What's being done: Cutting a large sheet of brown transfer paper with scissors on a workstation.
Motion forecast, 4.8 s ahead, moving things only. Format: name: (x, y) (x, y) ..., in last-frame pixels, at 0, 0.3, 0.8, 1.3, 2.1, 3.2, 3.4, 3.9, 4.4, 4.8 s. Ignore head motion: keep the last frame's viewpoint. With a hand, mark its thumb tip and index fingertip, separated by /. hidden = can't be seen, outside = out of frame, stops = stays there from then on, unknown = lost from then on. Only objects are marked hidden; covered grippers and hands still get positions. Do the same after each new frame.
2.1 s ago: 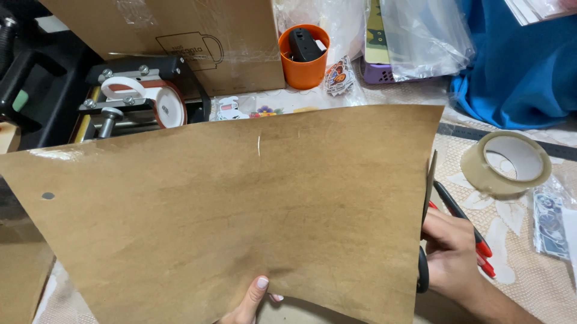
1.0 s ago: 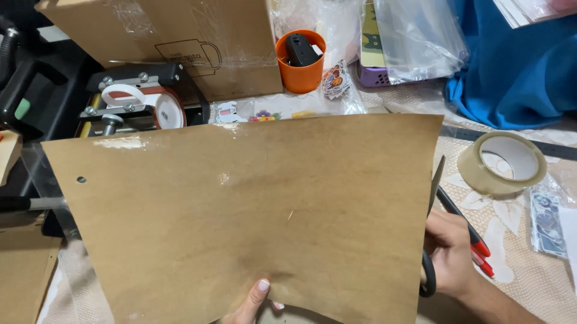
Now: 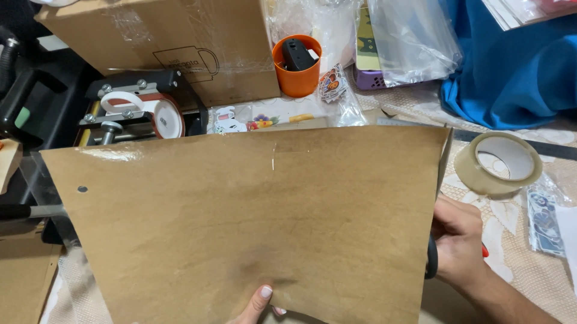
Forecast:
glossy brown paper sheet: (257, 225) (257, 225) (257, 225) (260, 225) (264, 227) (288, 270) stops
black-handled scissors: (438, 193) (440, 194) (439, 189) (441, 179) (443, 192) (421, 242) (397, 268) (364, 262) (397, 239) (404, 242)
small clear tape scrap: hidden hidden hidden hidden hidden hidden hidden (322, 264) (342, 236) (347, 231)
left hand: (271, 287)/(278, 317) (270, 287)/(277, 317) (271, 288)/(278, 316) (272, 287)/(281, 314) (273, 287)/(280, 310) outside (298, 294)/(281, 268) (322, 257)/(321, 257) (327, 244)/(339, 238) (331, 238)/(340, 224)
right hand: (397, 230)/(420, 231) (398, 235)/(417, 230) (393, 229)/(422, 234) (394, 229)/(422, 233) (398, 228)/(420, 227) (452, 238)/(431, 223) (435, 257)/(408, 241) (395, 264)/(371, 239) (413, 268)/(405, 237) (357, 246)/(347, 237)

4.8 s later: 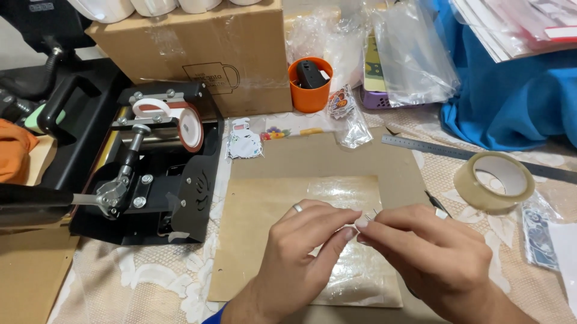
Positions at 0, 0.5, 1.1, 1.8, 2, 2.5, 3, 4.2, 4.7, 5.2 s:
small clear tape scrap: (363, 221) (352, 216) (351, 210) (352, 223) (354, 230) (360, 241) (355, 235) (343, 205) (343, 222) (357, 229)
left hand: (349, 226)/(358, 214) (345, 219)/(351, 211) (363, 245)/(367, 207) (343, 232)/(355, 223) (341, 236)/(352, 230) (349, 247)/(357, 234) (346, 244)/(350, 231) (338, 215)/(345, 205) (333, 222)/(341, 218) (346, 235)/(356, 217)
right hand: (371, 235)/(363, 226) (356, 232)/(353, 221) (369, 221)/(350, 219) (370, 223)/(334, 235) (359, 228)/(343, 225) (368, 241)/(354, 242) (360, 250)/(360, 232) (354, 216)/(338, 208) (352, 223)/(332, 216) (361, 233)/(355, 229)

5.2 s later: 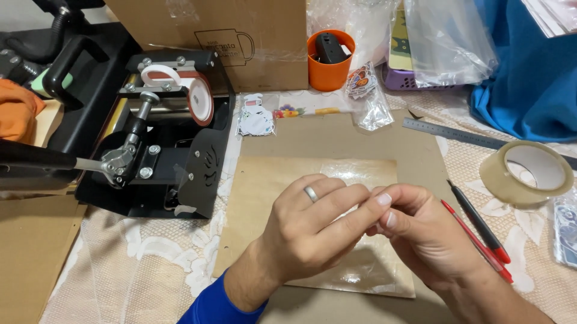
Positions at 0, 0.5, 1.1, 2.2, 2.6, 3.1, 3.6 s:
glossy brown paper sheet: (261, 198) (261, 198) (261, 198) (261, 198) (301, 242) (304, 238) (281, 198)
black-handled scissors: hidden (423, 241) (423, 241) (417, 239) (420, 243) (452, 227) (397, 161)
left hand: (369, 216)/(382, 197) (375, 218)/(378, 182) (333, 205)/(337, 188) (200, 265)/(204, 249) (231, 260)/(224, 262) (227, 263)/(224, 253) (199, 184)/(162, 156)
right hand: (380, 217)/(373, 213) (558, 197)/(514, 235) (575, 275)/(574, 261) (437, 265)/(428, 235) (434, 269)/(431, 244) (456, 258)/(452, 224) (374, 174)/(406, 152)

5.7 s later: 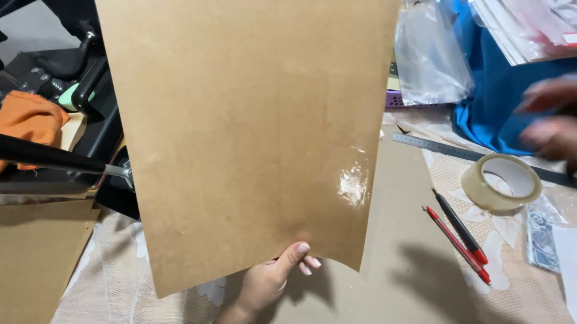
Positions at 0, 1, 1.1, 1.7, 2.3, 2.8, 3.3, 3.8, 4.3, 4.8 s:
glossy brown paper sheet: (252, 112) (228, 152) (232, 153) (238, 152) (238, 151) (237, 147) (231, 145) stops
black-handled scissors: hidden (379, 275) (380, 276) (381, 274) (383, 272) (382, 269) (382, 267) (383, 265) (383, 263) (383, 269)
left hand: (304, 244)/(317, 267) (321, 241)/(338, 263) stops
right hand: (514, 124)/(516, 86) (355, 288)/(369, 285) (356, 287)/(371, 286) (358, 286)/(372, 285) (358, 283)/(374, 284) (358, 280)/(375, 285) (358, 276)/(374, 286) (358, 275)/(376, 287) (358, 275)/(375, 286) (359, 282)/(376, 288)

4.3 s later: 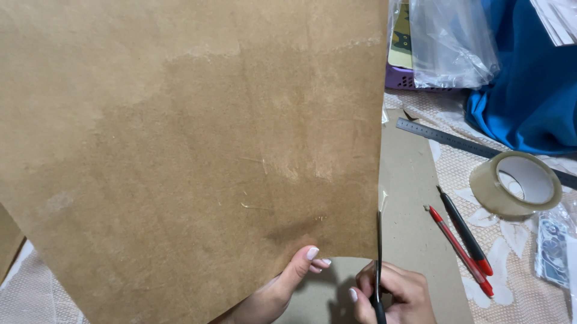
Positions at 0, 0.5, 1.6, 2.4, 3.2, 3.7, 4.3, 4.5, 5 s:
glossy brown paper sheet: (200, 119) (206, 119) (248, 124) (249, 124) (257, 125) (260, 124) (254, 124) (254, 124) (281, 128)
black-handled scissors: (379, 274) (378, 281) (398, 273) (397, 270) (398, 271) (403, 270) (402, 268) (402, 268) (413, 243)
thin clear tape strip: (384, 200) hidden hidden hidden hidden hidden hidden hidden (463, 188)
left hand: (310, 250)/(324, 270) (312, 248)/(324, 273) (327, 272)/(331, 297) (329, 270)/(334, 294) (328, 271)/(334, 294) (328, 274)/(336, 299) (328, 273)/(333, 299) (326, 271)/(333, 298) (320, 254)/(322, 288)
right hand: (349, 287)/(368, 301) (350, 296)/(369, 304) (367, 286)/(371, 283) (372, 288)/(374, 286) (371, 286)/(372, 286) (373, 288)/(379, 288) (368, 288)/(376, 282) (365, 288)/(373, 277) (379, 249)/(393, 261)

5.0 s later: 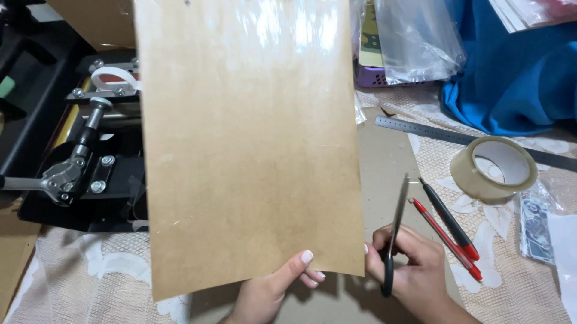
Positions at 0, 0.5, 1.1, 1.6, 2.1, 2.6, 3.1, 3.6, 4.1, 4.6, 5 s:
glossy brown paper sheet: (252, 140) (275, 187) stops
black-handled scissors: (394, 236) (368, 234) (353, 241) (372, 218) (384, 210) (339, 211) (339, 211) (339, 211) (339, 211) hidden hidden
thin clear tape strip: (413, 180) (369, 201) (315, 226) (344, 207) (327, 244) (336, 236) (336, 220) (340, 233) (352, 215) (342, 224) (334, 231)
left hand: (308, 256)/(313, 290) outside/(293, 316) (298, 228)/(310, 227) (323, 253)/(320, 230) (323, 248)/(315, 245) (322, 262)/(323, 248) (327, 263)/(340, 242) (331, 277)/(337, 270) (339, 258)/(341, 230) (309, 246)/(331, 217) (319, 253)/(323, 243)
right hand: (363, 246)/(378, 256) (377, 226)/(376, 226) (389, 236)/(359, 226) (379, 231)/(380, 202) (389, 223)/(389, 205) (361, 262)/(356, 221) (365, 243)/(353, 217) (349, 275)/(334, 210) (366, 227)/(366, 208) (360, 211)/(343, 201) (345, 228)/(326, 230)

